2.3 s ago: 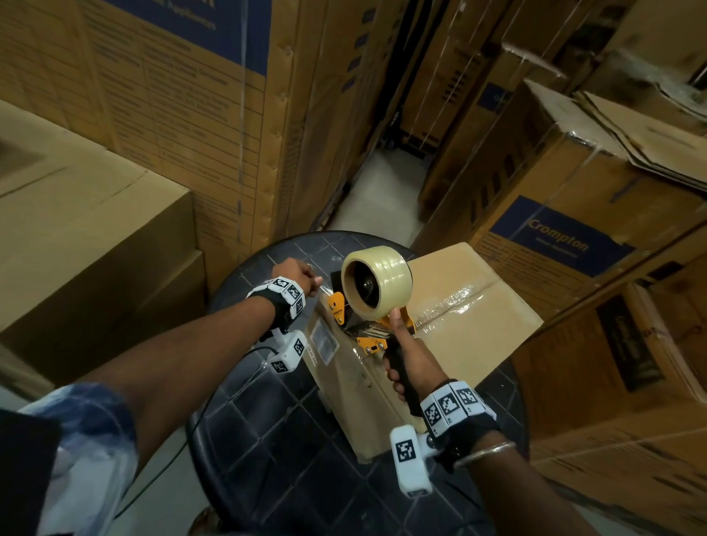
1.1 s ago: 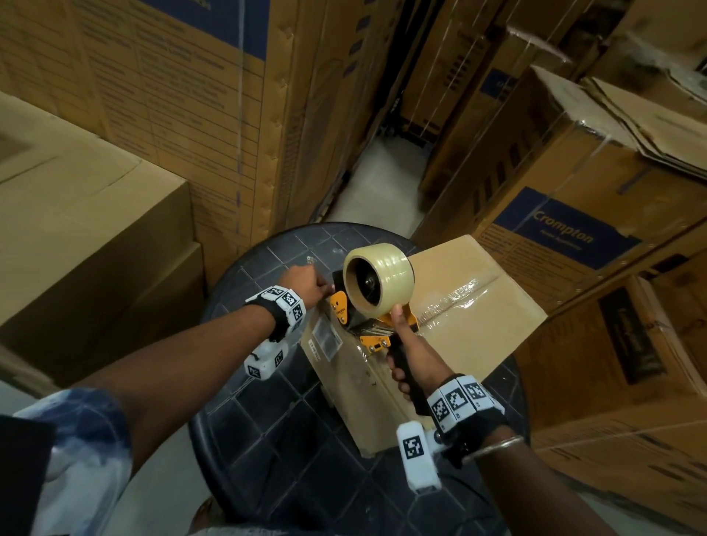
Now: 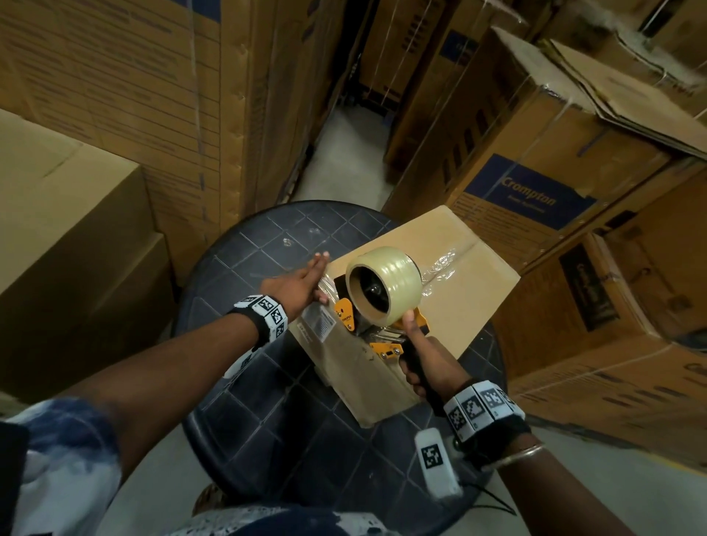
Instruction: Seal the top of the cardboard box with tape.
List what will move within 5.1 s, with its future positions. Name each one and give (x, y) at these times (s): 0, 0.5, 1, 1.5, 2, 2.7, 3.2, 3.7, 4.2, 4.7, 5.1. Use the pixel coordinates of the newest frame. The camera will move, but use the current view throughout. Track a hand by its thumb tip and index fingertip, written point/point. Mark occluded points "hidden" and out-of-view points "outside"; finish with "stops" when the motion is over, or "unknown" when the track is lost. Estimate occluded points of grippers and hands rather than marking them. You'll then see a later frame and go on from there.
brown cardboard box: (422, 303) (426, 296) (416, 290) (415, 290) (415, 289) (412, 285) (416, 284) (424, 293) (429, 298) (430, 299) (435, 301)
orange tape dispenser with clear tape roll: (381, 311) (381, 293) (401, 318) (405, 325) (403, 324) (422, 351) (423, 351) (451, 380) (458, 391) (460, 394) (465, 411)
left hand: (324, 282)/(329, 250) (328, 275)/(324, 257) (330, 270)/(329, 261) (339, 292)/(353, 259) (349, 301)/(364, 278) (357, 307)/(366, 277) (368, 334)/(380, 320) (380, 334)/(386, 310) (395, 366)/(406, 344) (399, 361)/(402, 341) (397, 361)/(415, 338)
right hand: (403, 309)/(402, 366) (400, 289)/(397, 350) (424, 314)/(412, 371) (428, 322)/(412, 372) (429, 323)/(417, 372) (448, 356)/(435, 404) (444, 355)/(434, 406) (484, 391)/(455, 436) (490, 403)/(468, 445) (497, 407)/(466, 449) (496, 425)/(475, 463)

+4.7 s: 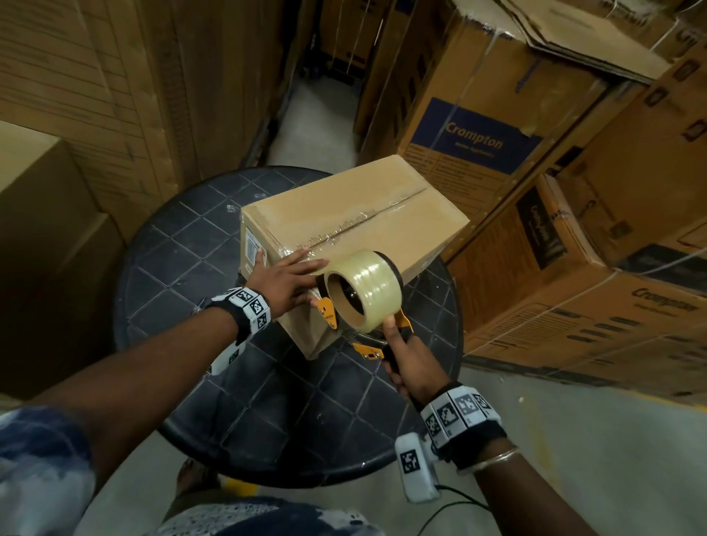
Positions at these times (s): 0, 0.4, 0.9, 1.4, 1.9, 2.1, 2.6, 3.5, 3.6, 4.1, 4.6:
orange tape dispenser with clear tape roll: (362, 314) (375, 333) (386, 350) (397, 362) (393, 366) (387, 362) (380, 357) (428, 357) (428, 354) (432, 348) (430, 336)
left hand: (320, 298)/(328, 282) (319, 299)/(336, 275) (320, 298)/(336, 274) (322, 299)/(338, 276) (347, 330)/(358, 322) (341, 326)/(357, 325) (341, 331)/(357, 320) (342, 324)/(359, 309) (346, 324)/(373, 287) (358, 308)/(362, 273) (343, 320)/(360, 275)
right hand: (386, 317)/(378, 368) (398, 339)/(391, 381) (414, 353)/(400, 385) (429, 375)/(406, 398) (419, 379)/(407, 398) (412, 373)/(402, 398) (411, 362)/(399, 387) (449, 365)/(428, 404) (450, 363)/(429, 404) (458, 355)/(427, 397) (453, 345)/(422, 380)

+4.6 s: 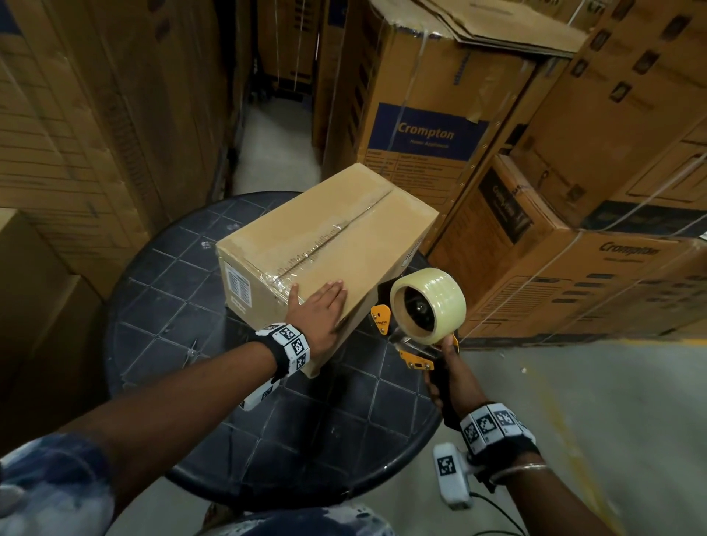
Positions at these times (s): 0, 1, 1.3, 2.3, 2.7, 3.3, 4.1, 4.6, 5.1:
brown cardboard box: (325, 248) (330, 303) stops
orange tape dispenser with clear tape roll: (421, 329) (329, 279) (339, 270) (477, 250) (489, 249) (498, 248) (487, 251) stops
left hand: (337, 332)/(345, 285) (228, 355)/(253, 317) (268, 268)/(273, 274) (412, 233)/(425, 250) (434, 249)/(436, 246) (443, 235)/(442, 242) (437, 241)/(427, 240) (420, 238)/(417, 232) (430, 247)/(420, 241)
right hand: (443, 333)/(423, 372) (353, 277)/(327, 324) (360, 271)/(333, 319) (506, 257)/(460, 296) (515, 255)/(478, 294) (520, 251)/(486, 294) (503, 251)/(471, 293) stops

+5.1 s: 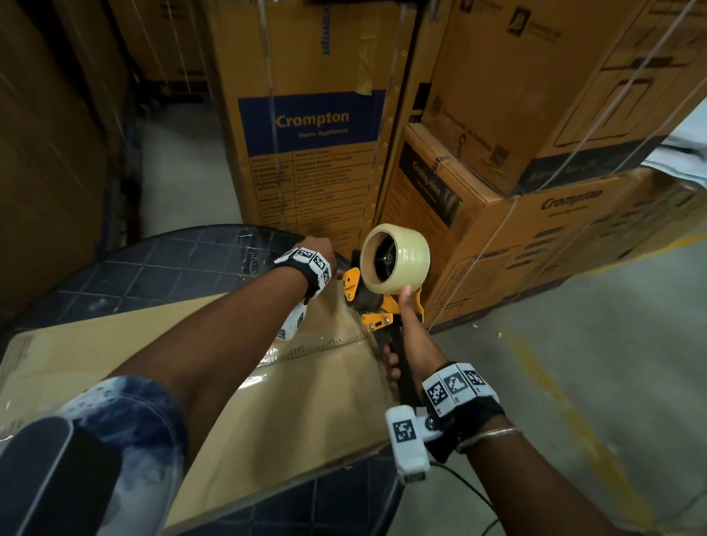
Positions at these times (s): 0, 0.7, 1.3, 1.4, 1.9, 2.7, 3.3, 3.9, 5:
brown cardboard box: (226, 398) (225, 395) (213, 399) (213, 400) (213, 403) (169, 396) (164, 400) (162, 400) (150, 398)
orange tape dispenser with clear tape roll: (387, 290) (406, 329) (403, 330) (407, 333) (423, 369) (364, 327) (388, 363) (387, 372) (390, 391)
left hand: (339, 275)/(325, 269) (340, 274)/(353, 273) (354, 308)/(357, 303) (354, 307)/(361, 300) (361, 325)/(366, 331) (319, 310)/(327, 294) (321, 317)/(337, 311) (336, 342)/(341, 329) (337, 362)/(342, 336)
right hand: (405, 282)/(390, 348) (428, 328)/(410, 394) (425, 325)/(410, 395) (428, 328)/(411, 400) (446, 370)/(426, 437) (380, 322)/(373, 380) (411, 365)/(402, 427) (411, 373)/(402, 436) (418, 393)/(407, 454)

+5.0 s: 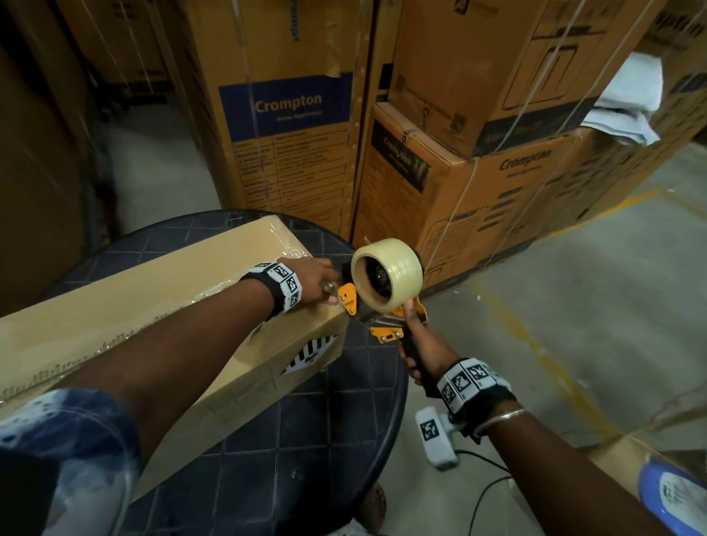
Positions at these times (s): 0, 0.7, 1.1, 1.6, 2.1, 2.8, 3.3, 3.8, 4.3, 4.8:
brown cardboard box: (182, 343) (179, 345) (184, 342) (188, 344) (191, 342) (198, 336) (199, 335) (203, 326) (208, 318) (202, 326)
orange tape dispenser with clear tape roll: (384, 302) (399, 328) (406, 340) (403, 350) (398, 349) (402, 347) (397, 320) (375, 310) (360, 307) (361, 307)
left hand: (337, 300)/(339, 282) (336, 298)/(343, 290) (336, 297)/(342, 292) (368, 305)/(370, 306) (356, 324)/(359, 316) (356, 316)/(361, 321) (353, 311)/(350, 293) (356, 305)/(352, 279) (357, 303)/(337, 269) (358, 308)/(319, 270)
right hand: (406, 295)/(402, 351) (421, 330)/(421, 374) (427, 338)/(422, 375) (424, 354)/(417, 390) (421, 355)/(408, 384) (423, 353)/(414, 386) (415, 318)/(403, 360) (387, 308)/(379, 347) (375, 303)/(354, 336) (373, 296)/(380, 313)

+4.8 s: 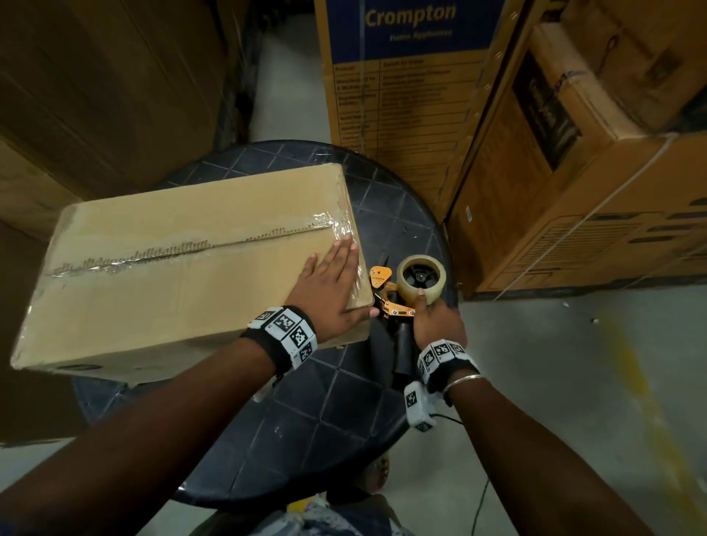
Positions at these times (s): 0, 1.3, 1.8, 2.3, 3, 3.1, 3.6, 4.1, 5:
brown cardboard box: (199, 271) (164, 280) (170, 280) (184, 274) (191, 276) (191, 276) (193, 280) (194, 279) (187, 280)
left hand: (378, 305)/(353, 243) (322, 295)/(335, 270) (325, 289)/(333, 261) (320, 256)/(314, 223) (327, 257)/(315, 225) (333, 258)/(314, 225) (336, 257)/(312, 223) (334, 257)/(312, 223) (284, 280)/(262, 244)
right hand: (422, 290)/(427, 309) (371, 277)/(335, 281) (349, 275)/(345, 264) (327, 290)/(339, 233) (321, 238)/(331, 199) (321, 225)/(331, 193) (320, 213)/(323, 182) (325, 217)/(332, 189) (321, 235)/(332, 205)

